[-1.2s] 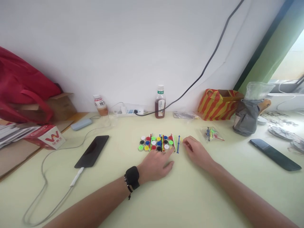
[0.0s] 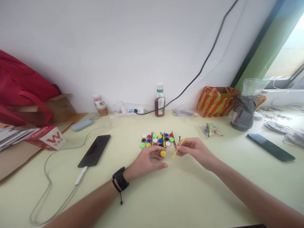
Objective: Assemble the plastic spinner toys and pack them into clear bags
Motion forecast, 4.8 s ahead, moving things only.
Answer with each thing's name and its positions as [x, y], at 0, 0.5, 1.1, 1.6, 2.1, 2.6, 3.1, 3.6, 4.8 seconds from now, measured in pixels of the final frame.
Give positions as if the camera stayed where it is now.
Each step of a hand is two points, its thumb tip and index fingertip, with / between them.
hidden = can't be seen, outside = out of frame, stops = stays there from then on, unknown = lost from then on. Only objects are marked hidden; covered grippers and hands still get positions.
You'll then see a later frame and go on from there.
yellow spinner disc: [163, 153] [166, 157] [166, 160] [166, 159] [166, 159] [168, 155] [167, 155] [170, 159] [197, 137]
yellow spinner arrow: [178, 149] [168, 159] [168, 160] [171, 160] [169, 159] [170, 159] [168, 157] [171, 158] [195, 135]
left hand: [168, 167]/[167, 152] [170, 163]/[173, 158] [168, 162]/[174, 159] [166, 162]/[176, 162] [168, 163]/[170, 160] [167, 160]/[167, 155] [167, 159]/[166, 154] [170, 163]/[171, 159] [169, 167]/[175, 152]
right hand: [177, 148]/[177, 150] [170, 160]/[168, 160] [171, 162]/[171, 164] [173, 162]/[175, 164] [173, 156]/[175, 158] [177, 154]/[173, 143] [175, 158]/[184, 165] [170, 162]/[172, 164] [196, 138]/[194, 138]

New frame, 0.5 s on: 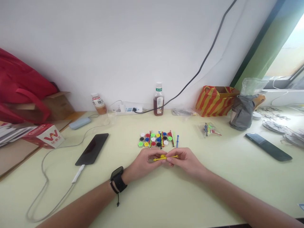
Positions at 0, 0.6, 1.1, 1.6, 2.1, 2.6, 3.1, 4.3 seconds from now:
yellow spinner disc: [163, 156] [163, 159] [163, 159] [163, 158] [165, 154] [164, 155] [167, 158] [195, 136]
yellow spinner arrow: [165, 158] [166, 159] [168, 160] [166, 158] [167, 158] [165, 156] [168, 157] [193, 134]
left hand: [167, 162]/[171, 157] [165, 161]/[171, 158] [163, 161]/[173, 161] [165, 162]/[167, 159] [164, 159]/[164, 154] [164, 158]/[163, 153] [167, 162]/[168, 158] [166, 166]/[172, 151]
right hand: [167, 159]/[166, 159] [168, 161]/[168, 163] [170, 161]/[172, 163] [170, 155]/[172, 157] [174, 153]/[170, 142] [172, 157]/[181, 164] [167, 161]/[169, 163] [194, 137]/[192, 138]

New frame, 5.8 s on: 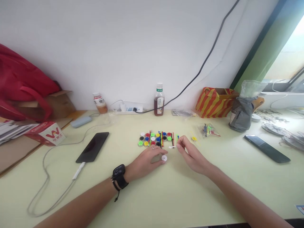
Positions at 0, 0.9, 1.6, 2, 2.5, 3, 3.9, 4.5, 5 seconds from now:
white spinner disc: [164, 158] [165, 155] [164, 157] [164, 159] [166, 158] [163, 155] [166, 158] [187, 136] hidden
white spinner arrow: [175, 147] [161, 158] [164, 158] [165, 159] [167, 161] [164, 158] [167, 161] [186, 135] [188, 141]
left hand: [166, 162]/[168, 158] [167, 160]/[169, 154] [166, 161]/[167, 157] [166, 162]/[166, 162] [165, 161]/[166, 157] [163, 156]/[163, 151] [165, 159]/[167, 156] [167, 157]/[168, 158] [169, 163]/[168, 163]
right hand: [178, 146]/[179, 149] [172, 157]/[166, 156] [171, 158]/[168, 156] [169, 158]/[168, 156] [174, 152]/[171, 145] [175, 155]/[172, 151] [169, 162]/[165, 158] [188, 138]/[186, 139] [191, 142]/[191, 145]

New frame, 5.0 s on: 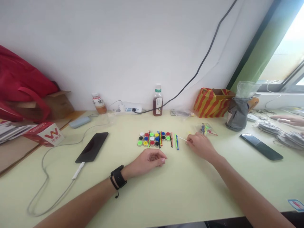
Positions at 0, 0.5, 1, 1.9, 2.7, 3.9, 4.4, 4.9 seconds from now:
green spinner disc: [168, 138] [168, 138] [168, 138] [168, 138] [168, 138] [167, 154] [166, 161] [162, 162]
green spinner arrow: [176, 142] [176, 142] [177, 141] [177, 142] [178, 141] [174, 152] [173, 158] [176, 154]
left hand: [167, 162]/[167, 162] [167, 163]/[167, 163] [167, 164]/[167, 164] [167, 163]/[167, 164] [167, 164]/[167, 164] [165, 162]/[163, 153] [167, 171]/[170, 161] [164, 167]/[167, 162]
right hand: [189, 142]/[189, 145] [180, 144]/[177, 143] [178, 145]/[175, 142] [181, 145]/[181, 149] [182, 141]/[181, 145] [182, 150]/[182, 153] [174, 164]/[171, 164] [179, 140]/[177, 148]

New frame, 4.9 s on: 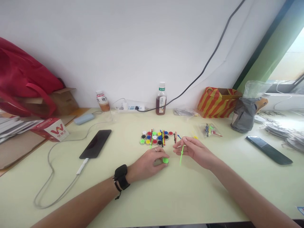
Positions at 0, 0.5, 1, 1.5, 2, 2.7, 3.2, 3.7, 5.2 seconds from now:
green spinner disc: [165, 161] [165, 161] [165, 160] [164, 152] [166, 155] [166, 152] [166, 155] [171, 158] [175, 148]
green spinner arrow: [182, 154] [189, 143] [184, 143] [171, 149] [165, 157] [165, 152] [166, 155] [170, 161] [175, 147]
left hand: [167, 166]/[170, 161] [168, 167]/[167, 163] [169, 166]/[168, 161] [169, 159]/[169, 151] [170, 161]/[174, 155] [168, 158]/[169, 154] [167, 159]/[167, 156] [171, 162]/[171, 159] [169, 156]/[169, 150]
right hand: [184, 139]/[181, 148] [187, 145]/[188, 146] [183, 142]/[178, 144] [177, 152]/[169, 145] [171, 159]/[171, 155] [173, 156]/[172, 148] [174, 150]/[171, 148] [175, 148]/[172, 145] [178, 148]/[179, 149]

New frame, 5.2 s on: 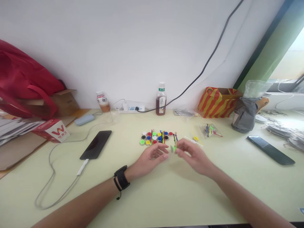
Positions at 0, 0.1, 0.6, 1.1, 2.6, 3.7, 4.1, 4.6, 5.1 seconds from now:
green spinner disc: [174, 149] [188, 133] [191, 148] [191, 142] [191, 139] stops
green spinner arrow: [174, 148] [187, 132] [192, 146] [190, 139] hidden hidden hidden hidden [191, 139]
black spinner arrow: [175, 139] [175, 139] [175, 139] [175, 139] [172, 144] [173, 137] [172, 137] [176, 144] [168, 151]
black spinner disc: [166, 137] [166, 137] [166, 137] [166, 137] [166, 137] [166, 137] [166, 138] [172, 146] [162, 157]
left hand: [168, 156]/[169, 150] [167, 155]/[169, 151] [169, 158]/[170, 157] [169, 161]/[170, 158] [169, 162]/[170, 163] [167, 161]/[169, 161] [168, 161]/[169, 163] [167, 161]/[169, 156] [167, 161]/[163, 156]
right hand: [178, 148]/[178, 150] [191, 136]/[191, 136] [194, 149]/[194, 153] [194, 141]/[194, 146] [176, 142]/[175, 144] [181, 139]/[176, 141] [179, 139]/[173, 139] [182, 143]/[180, 145] [173, 150]/[175, 151]

